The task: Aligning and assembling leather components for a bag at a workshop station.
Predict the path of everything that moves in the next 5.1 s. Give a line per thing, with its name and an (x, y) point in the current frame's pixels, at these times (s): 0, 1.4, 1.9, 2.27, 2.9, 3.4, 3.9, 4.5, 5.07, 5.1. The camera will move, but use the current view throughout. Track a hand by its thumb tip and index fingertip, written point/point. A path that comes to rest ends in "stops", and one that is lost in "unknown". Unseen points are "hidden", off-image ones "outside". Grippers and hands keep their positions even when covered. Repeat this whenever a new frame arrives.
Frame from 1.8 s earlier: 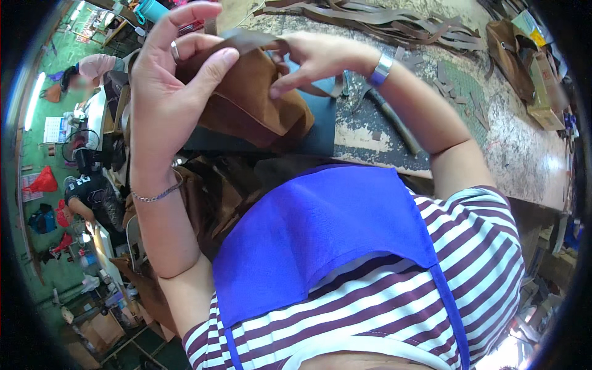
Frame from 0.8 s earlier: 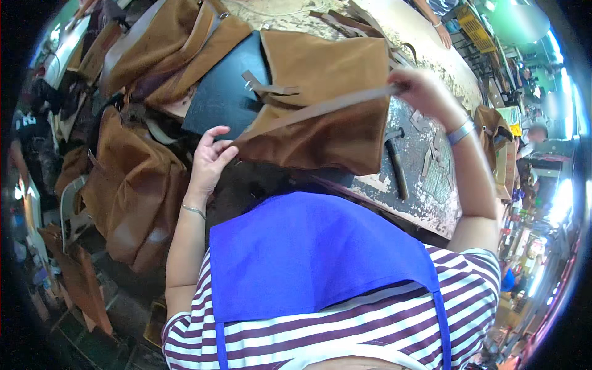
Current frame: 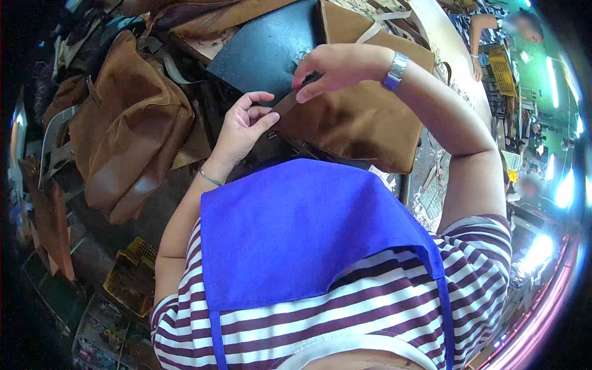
brown suede bag: (356, 106) (359, 109) (361, 93) (349, 80) (327, 107) (321, 107) stops
dark brown leather trim strip: (288, 102) (288, 102) (326, 67) (320, 24) (328, 41) (310, 31) (311, 31) (311, 27) stops
left hand: (277, 115)/(272, 97) (278, 111)/(270, 91) (292, 97)/(285, 75) (276, 31)/(281, 17) (287, 15)/(299, 10) (288, 19)/(296, 13) (293, 21)/(300, 14) (297, 19)/(303, 13) (299, 12)/(304, 9) (300, 12)/(306, 9)
right hand: (301, 91)/(298, 79) (301, 98)/(302, 90) (400, 47)/(411, 28) (409, 68)/(421, 57) (372, 81)/(370, 72) (332, 39)/(332, 29) (322, 66)/(322, 57) (326, 37)/(321, 40) (325, 35)/(315, 35) (324, 35)/(314, 35)

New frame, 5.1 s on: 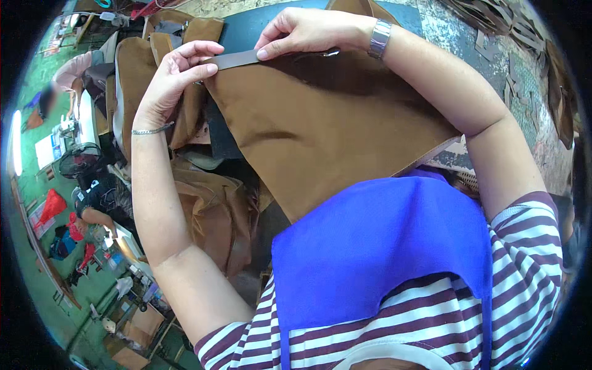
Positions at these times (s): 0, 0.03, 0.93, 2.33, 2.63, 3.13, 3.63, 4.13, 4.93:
brown suede bag: (324, 125) (324, 125) (326, 126) (330, 122) (334, 116) (336, 116) (330, 122) (334, 120) (339, 118)
dark brown leather trim strip: (239, 59) (239, 59) (254, 58) (272, 51) (281, 47) (283, 42) (284, 45) (283, 42) (289, 43)
left hand: (216, 68)/(222, 51) (216, 67)/(222, 51) (249, 64)/(254, 38) (259, 51)/(253, 25) (269, 54)/(270, 25) (269, 53)/(268, 26) (277, 55)/(272, 58) (275, 51)/(269, 53) (279, 49)/(286, 39)
right hand: (258, 58)/(259, 56) (258, 58)/(259, 56) (262, 60)/(265, 50) (282, 54)/(290, 55) (304, 41)/(307, 34) (305, 37)/(307, 31) (300, 41)/(303, 35) (301, 37)/(306, 30) (316, 38)/(313, 27)

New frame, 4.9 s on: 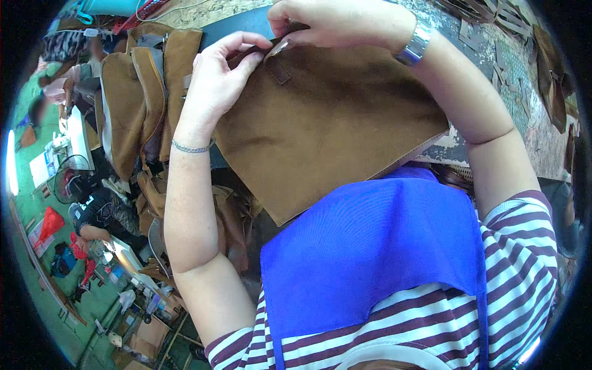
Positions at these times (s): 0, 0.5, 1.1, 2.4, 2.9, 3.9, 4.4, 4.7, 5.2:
brown suede bag: (322, 120) (328, 109) (329, 108) (331, 113) (332, 113) (331, 107) (324, 103) stops
dark brown leather trim strip: (266, 48) (265, 42) (266, 40) (270, 35) (270, 32) (277, 28) stops
left hand: (258, 55)/(264, 44) (259, 52)/(244, 35) (252, 59)/(241, 38) (266, 44)/(258, 20) (277, 37)/(267, 13) (274, 41)/(257, 19) (276, 43)/(262, 24) (277, 41)/(262, 24) (279, 41)/(269, 19)
right hand: (292, 41)/(290, 30) (276, 23)/(275, 16) (276, 31)/(277, 25) (280, 28)/(281, 25) (283, 29)/(284, 23) (295, 16)/(288, 13) (299, 18)/(289, 16) (297, 16)/(292, 13) (294, 18)/(290, 12)

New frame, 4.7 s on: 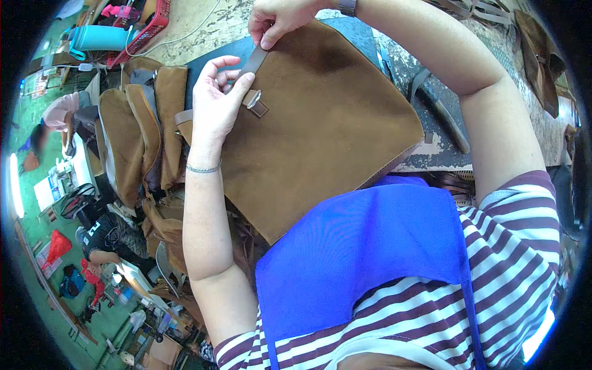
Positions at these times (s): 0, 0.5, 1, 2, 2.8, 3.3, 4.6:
brown suede bag: (305, 125) (305, 129) (303, 123) (293, 120) (293, 124) (291, 122) (284, 120)
dark brown leather trim strip: (254, 60) (255, 60) (256, 68) (299, 32) (292, 39) (293, 40) (303, 33)
left hand: (252, 75)/(238, 59) (254, 74)/(244, 53) (226, 145)/(177, 128) (283, 42)/(289, 31) (277, 52)/(287, 28) (281, 53)/(289, 31) (296, 42)/(292, 21)
right hand: (268, 47)/(265, 44) (265, 51)/(262, 43) (316, 32)/outside (304, 29)/(308, 21) (300, 30)/(301, 18) (309, 37)/(312, 31) (319, 25)/(319, 20)

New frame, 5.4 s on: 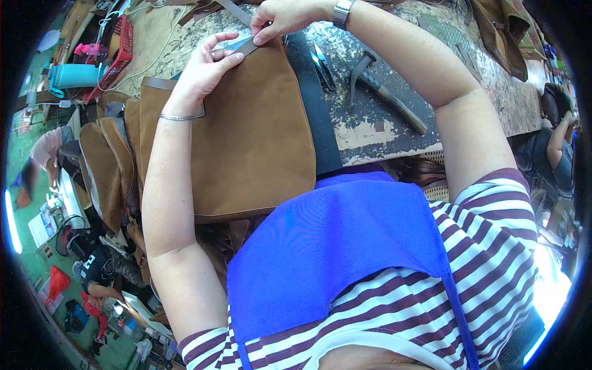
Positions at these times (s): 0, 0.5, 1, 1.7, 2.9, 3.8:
dark brown leather trim strip: (247, 48) (248, 48) (246, 41) (253, 42) (232, 54) (242, 39)
left hand: (242, 54)/(237, 35) (246, 56)/(239, 36) (255, 46)/(245, 26) (248, 53)/(244, 33) (242, 57)/(235, 36) (244, 50)/(235, 33)
right hand: (258, 43)/(269, 40) (255, 43)/(263, 41) (252, 45)/(255, 39) (270, 33)/(275, 28) (242, 59)/(252, 48) (257, 39)/(269, 32)

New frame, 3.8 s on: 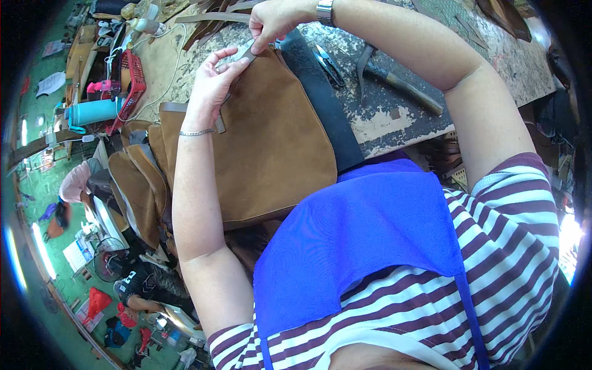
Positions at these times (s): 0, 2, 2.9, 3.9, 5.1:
brown suede bag: (264, 141) (256, 158) (253, 162) (247, 169) (164, 116)
dark brown leather trim strip: (245, 54) (223, 104) (223, 114) (220, 131) (80, 159)
left hand: (249, 64)/(237, 49) (228, 102)/(227, 93) (221, 115)/(224, 104) (224, 139)/(223, 125) (82, 169)/(80, 153)
right hand: (258, 51)/(269, 42) (229, 96)/(232, 80) (222, 96)/(232, 84) (214, 122)/(218, 114) (254, 146)/(200, 123)

